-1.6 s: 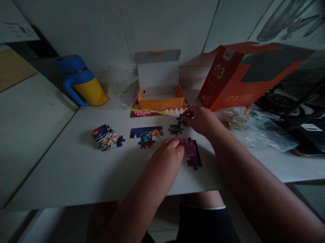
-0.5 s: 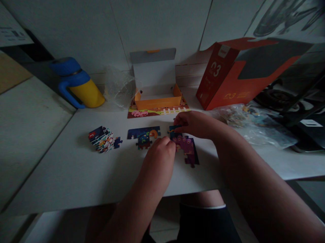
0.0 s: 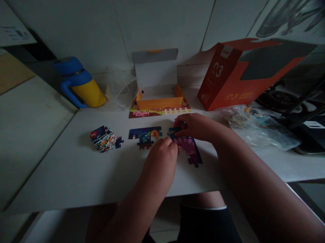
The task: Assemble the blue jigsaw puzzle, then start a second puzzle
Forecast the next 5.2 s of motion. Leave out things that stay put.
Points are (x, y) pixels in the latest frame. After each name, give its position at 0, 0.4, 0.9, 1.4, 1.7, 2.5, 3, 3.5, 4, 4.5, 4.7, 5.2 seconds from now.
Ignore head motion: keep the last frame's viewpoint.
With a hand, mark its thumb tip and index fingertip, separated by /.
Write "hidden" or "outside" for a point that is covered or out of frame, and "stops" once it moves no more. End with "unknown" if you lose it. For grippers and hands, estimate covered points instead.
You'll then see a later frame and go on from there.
blue puzzle piece with yellow marks: (179, 124) (179, 124) (177, 120) (169, 122) (165, 126) (169, 132) (171, 132) stops
dark blue puzzle piece with orange streak: (174, 132) (175, 132) (174, 133) (174, 133) (176, 133) (183, 133) (185, 134) (183, 133) stops
left hand: (173, 150)/(176, 154) (176, 150)/(181, 146) (178, 152)/(183, 145) (179, 151)/(184, 149) (182, 152)/(186, 149) (170, 144)/(172, 145) (171, 147)/(172, 148) (172, 147)/(174, 146) (176, 148)/(179, 144) (180, 149)/(183, 145) (187, 155)/(191, 152) (188, 152)/(192, 154)
right hand: (178, 135)/(175, 129) (183, 124)/(183, 118) (183, 121)/(183, 117) (175, 120)/(176, 118) (173, 125)/(172, 124) (182, 135)/(184, 126) (184, 145)/(182, 130) (183, 145)/(180, 129) (183, 135)/(180, 128) (182, 135)/(180, 128) (183, 135)/(180, 129) (185, 135)/(180, 130)

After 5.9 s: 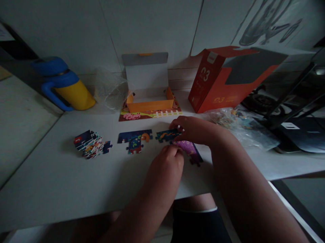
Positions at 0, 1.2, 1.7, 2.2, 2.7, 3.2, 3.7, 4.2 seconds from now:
dark blue corner puzzle piece: (181, 130) (180, 131) (187, 125) (187, 124) (187, 118) (185, 132) stops
left hand: (175, 157)/(181, 154) (173, 155)/(178, 154) (177, 155)/(181, 146) (175, 151)/(179, 146) (173, 153)/(179, 143) (174, 154)/(180, 146) stops
right hand: (177, 139)/(170, 131) (177, 139)/(171, 133) (186, 122)/(183, 119) (185, 128)/(192, 127) (185, 124)/(180, 119) (182, 129)/(182, 129) (184, 132)/(182, 129) (184, 131)/(183, 129)

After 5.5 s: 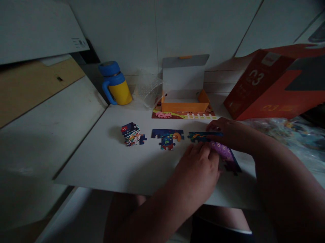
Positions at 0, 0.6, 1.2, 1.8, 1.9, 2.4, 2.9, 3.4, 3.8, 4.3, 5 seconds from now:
navy puzzle piece with small red patch: (128, 128) (128, 128) (128, 128) (153, 146) (152, 151) (150, 158) (153, 155) stops
navy puzzle piece with red creature: hidden hidden hidden (128, 128) (128, 128) (128, 128) (128, 128) (128, 128) (128, 126) (151, 170) (152, 168)
left hand: (221, 168)/(217, 155) (131, 130)/(121, 122) (133, 131)/(127, 125) (150, 143)/(151, 133) (150, 149)/(152, 140) (148, 163)/(153, 152) (152, 158)/(155, 151) (131, 130)/(123, 126) (132, 130)/(124, 124) (152, 166)/(152, 167) (152, 163)/(152, 166)

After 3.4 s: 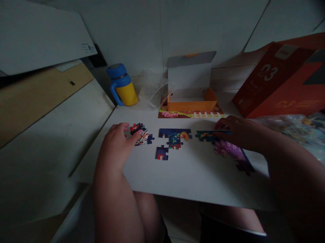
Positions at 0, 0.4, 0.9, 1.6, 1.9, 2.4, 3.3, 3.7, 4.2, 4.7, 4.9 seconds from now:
navy puzzle piece with red creature: (137, 128) (136, 126) (160, 168) stops
purple and teal puzzle piece: hidden hidden (137, 128) (137, 128) (137, 128) (138, 128) (135, 121) (206, 136) (248, 174) (251, 180) (249, 178)
left hand: (139, 130)/(131, 126) (140, 130)/(132, 124) (161, 165)/(161, 166) (161, 162)/(161, 165) (158, 161)/(161, 165) (142, 132)/(138, 131) (138, 123)/(134, 120) (210, 143)/(198, 139) (220, 160)/(216, 151) (181, 140)/(178, 140) (179, 140)/(175, 141)
right hand: (214, 132)/(216, 130) (215, 132)/(216, 130) (214, 131)/(216, 130) (214, 132)/(217, 130) (215, 131)/(217, 130) (215, 132)/(216, 130) (214, 130)/(215, 128) (227, 130)/(219, 138) (251, 171)/(251, 166) (256, 180)/(257, 178) (256, 177)/(258, 180)

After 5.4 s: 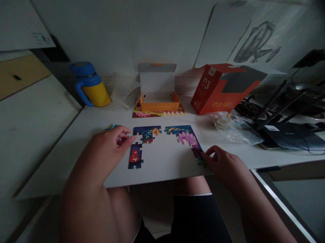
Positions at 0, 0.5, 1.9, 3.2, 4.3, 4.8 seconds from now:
purple and teal puzzle piece: (201, 157) (200, 154) hidden (196, 150) stops
green and yellow puzzle piece: (113, 128) (113, 128) (185, 141) (199, 156) (195, 155) (196, 156)
left hand: (133, 136)/(131, 135) (108, 131)/(106, 125) (182, 152)/(183, 141) (195, 166)/(195, 167) (130, 128)/(130, 124) (120, 133)/(114, 128)
right hand: (202, 154)/(207, 157) (199, 165)/(192, 162) (182, 143)/(181, 147) (202, 160)/(204, 160) (201, 176)/(190, 163) (198, 172)/(192, 161)

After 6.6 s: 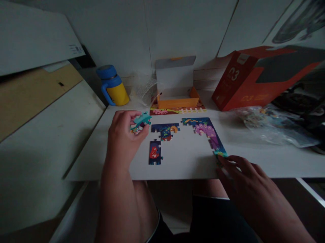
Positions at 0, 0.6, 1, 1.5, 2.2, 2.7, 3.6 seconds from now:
green and yellow puzzle piece: (220, 155) (223, 160) (226, 163) stops
turquoise puzzle piece: (143, 119) (213, 147) (204, 156) (201, 148) (205, 145) (210, 150) (204, 148)
left hand: (144, 125)/(141, 115) (215, 159)/(221, 139) (200, 156)/(201, 150) (198, 148)/(196, 147) (203, 146)/(201, 148) (210, 153)/(215, 149) (142, 128)/(136, 122)
right hand: (223, 175)/(215, 166) (213, 149)/(211, 143) (219, 145)/(221, 137) (227, 144)/(225, 146) (224, 145)/(224, 150) stops

